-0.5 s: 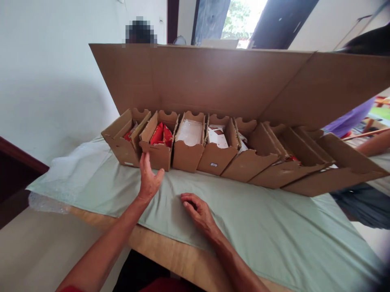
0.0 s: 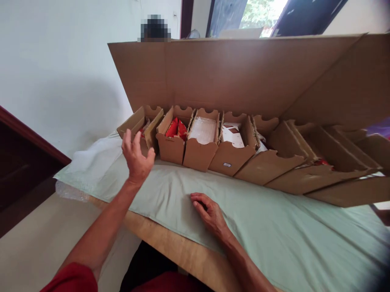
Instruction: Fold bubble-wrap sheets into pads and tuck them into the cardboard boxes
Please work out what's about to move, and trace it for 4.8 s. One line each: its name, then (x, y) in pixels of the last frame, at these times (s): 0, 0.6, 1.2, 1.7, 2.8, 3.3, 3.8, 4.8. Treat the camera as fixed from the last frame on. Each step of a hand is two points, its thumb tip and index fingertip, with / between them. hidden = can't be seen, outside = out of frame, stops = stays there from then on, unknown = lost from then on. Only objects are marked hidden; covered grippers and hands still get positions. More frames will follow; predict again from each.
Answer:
cardboard box with red and orange packets: (141, 130) (119, 157) (107, 169) (209, 200) (250, 184) (253, 182) stops
bubble-wrap sheet: hidden hidden hidden hidden (83, 161) (78, 159) (138, 222) (198, 221)
left hand: (154, 150)/(145, 134) (101, 166)/(100, 165) (96, 193)/(83, 180) (173, 216)/(170, 200) (122, 176)/(122, 167) (76, 160)/(79, 159) (143, 197)/(140, 200) (176, 226)/(180, 213)
right hand: (194, 201)/(189, 201) (193, 200)/(189, 200) (136, 178)/(140, 161) (223, 240)/(228, 237) (251, 231)/(262, 215) unknown

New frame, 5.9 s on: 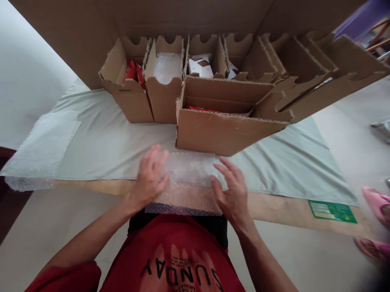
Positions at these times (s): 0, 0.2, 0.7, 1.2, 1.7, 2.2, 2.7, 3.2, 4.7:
bubble-wrap sheet: (186, 182) (183, 180) (182, 181) (183, 183) (186, 175) (185, 174) (185, 174) (187, 175) (162, 163)
left hand: (169, 171)/(168, 150) (180, 189)/(182, 168) (170, 202)/(175, 180) (153, 202)/(163, 196) (158, 179)/(156, 181) (159, 172)/(158, 162) (186, 200)/(191, 179) (157, 168)/(155, 161) (143, 167)/(156, 153)
right hand: (212, 175)/(210, 164) (189, 180)/(189, 165) (199, 188)/(198, 172) (214, 210)/(206, 195) (213, 186)/(213, 192) (213, 181)/(214, 187) (197, 188)/(194, 174) (212, 173)/(214, 165) (177, 183)/(169, 179)

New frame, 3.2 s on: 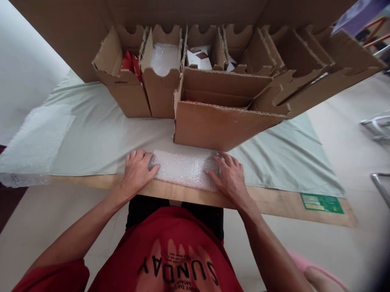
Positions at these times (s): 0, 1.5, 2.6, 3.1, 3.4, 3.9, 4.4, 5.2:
bubble-wrap sheet: (185, 170) (160, 158) (157, 149) (157, 153) (158, 155) (158, 153) (156, 161) (154, 159)
left hand: (155, 163)/(153, 156) (140, 162)/(154, 149) (146, 161)/(148, 160) (143, 163)/(145, 165) (145, 161)/(147, 162) (148, 160)/(145, 149) (145, 172)/(153, 167) (147, 159)/(145, 147)
right hand: (210, 168)/(212, 160) (175, 178)/(167, 174) (167, 159)/(169, 164) (165, 163)/(169, 166) (166, 165)/(167, 160) (161, 173)/(158, 162) (161, 173)/(159, 168) (162, 158)/(159, 152)

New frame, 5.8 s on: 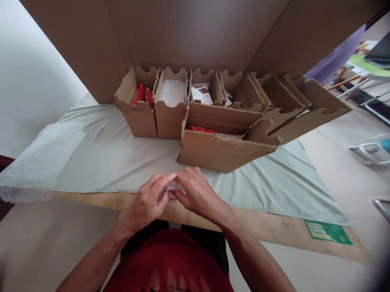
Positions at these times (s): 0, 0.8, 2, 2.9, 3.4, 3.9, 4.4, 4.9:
cardboard box with red and orange packets: (224, 139) (227, 141) (223, 141) (198, 156) (208, 152) (188, 157) (80, 155) hidden
left hand: (163, 188)/(176, 174) (185, 152)/(196, 151) (184, 145)/(188, 136) (167, 158)/(168, 148) (172, 160)/(172, 146) (148, 173)/(155, 166) (45, 179)/(31, 167) unknown

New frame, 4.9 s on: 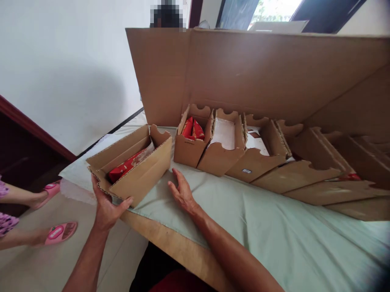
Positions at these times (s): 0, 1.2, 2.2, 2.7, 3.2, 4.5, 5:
right hand: (169, 182)/(171, 169) (170, 185)/(165, 175) (251, 232)/(258, 218) (273, 234)/(277, 219) outside outside unknown

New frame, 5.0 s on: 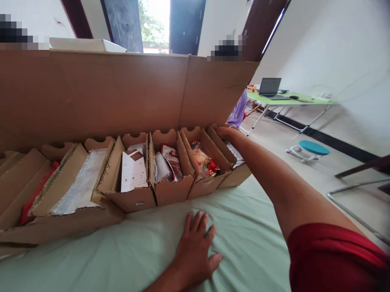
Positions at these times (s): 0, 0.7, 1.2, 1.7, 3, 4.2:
long bubble-wrap sheet: hidden (226, 121) (245, 244) outside outside outside
left hand: (219, 256)/(216, 227) (221, 256)/(216, 227) outside/(191, 208) outside outside/(119, 272) (114, 288)/(117, 290)

